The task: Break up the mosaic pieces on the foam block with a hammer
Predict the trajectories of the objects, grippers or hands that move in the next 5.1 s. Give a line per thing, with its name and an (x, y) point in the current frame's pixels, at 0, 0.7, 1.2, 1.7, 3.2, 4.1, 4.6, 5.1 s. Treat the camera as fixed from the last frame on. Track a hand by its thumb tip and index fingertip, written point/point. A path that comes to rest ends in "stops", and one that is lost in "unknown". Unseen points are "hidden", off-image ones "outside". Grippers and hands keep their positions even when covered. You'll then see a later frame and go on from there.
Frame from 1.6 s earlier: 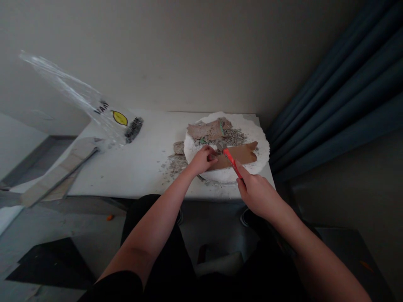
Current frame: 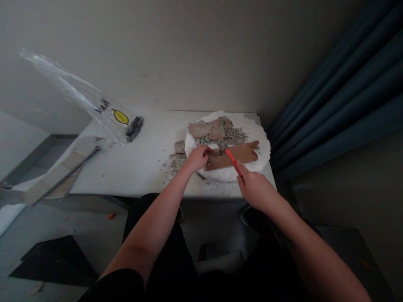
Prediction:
hammer with red and black handle: (234, 163) (237, 152) (232, 146) stops
left hand: (206, 155)/(211, 153) (211, 170)/(210, 155) stops
right hand: (239, 178)/(236, 160) (240, 165)/(241, 150) (225, 155)/(224, 156) (221, 161)/(220, 162) stops

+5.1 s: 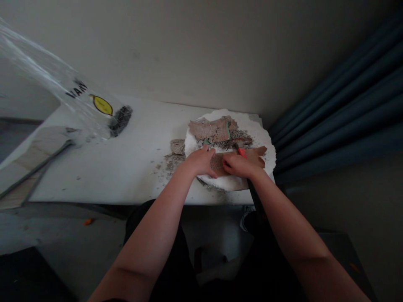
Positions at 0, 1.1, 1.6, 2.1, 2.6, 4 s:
right hand: (224, 165)/(224, 167) (225, 167)/(224, 168) (225, 167)/(224, 169) (224, 165)/(223, 165) (225, 163)/(226, 163) (228, 158)/(227, 159)

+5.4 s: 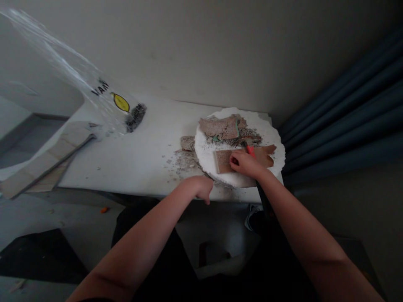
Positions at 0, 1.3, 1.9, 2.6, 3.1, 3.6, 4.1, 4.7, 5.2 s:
left hand: (209, 204)/(208, 198) (232, 222)/(232, 211) (232, 219)/(232, 206) (233, 219)/(232, 206) (231, 222)/(231, 211) stops
right hand: (233, 163)/(232, 165) (233, 163)/(232, 165) (234, 163)/(231, 163) (234, 162)/(231, 161) (232, 158)/(230, 160) (227, 157)/(222, 155) (232, 164)/(231, 165) stops

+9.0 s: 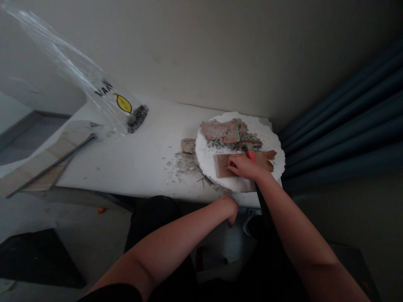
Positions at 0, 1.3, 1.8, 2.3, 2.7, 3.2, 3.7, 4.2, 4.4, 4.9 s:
right hand: (230, 167)/(230, 169) (230, 167)/(230, 169) (230, 167)/(229, 169) (234, 159)/(232, 159) (215, 172)/(213, 170) (230, 169)/(229, 170) stops

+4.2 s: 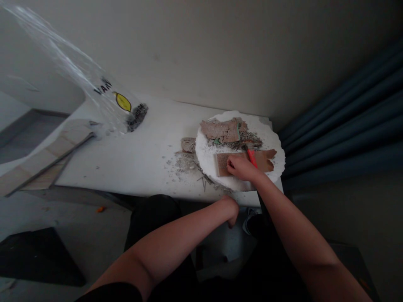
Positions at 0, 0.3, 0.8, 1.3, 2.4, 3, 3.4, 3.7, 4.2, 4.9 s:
left hand: (229, 232)/(231, 221) (228, 233)/(230, 221) (230, 231)/(231, 219) (235, 224)/(236, 216) unknown
right hand: (229, 167)/(228, 168) (228, 167)/(228, 170) (230, 166)/(229, 167) (212, 181)/(212, 179) (228, 167)/(227, 169) stops

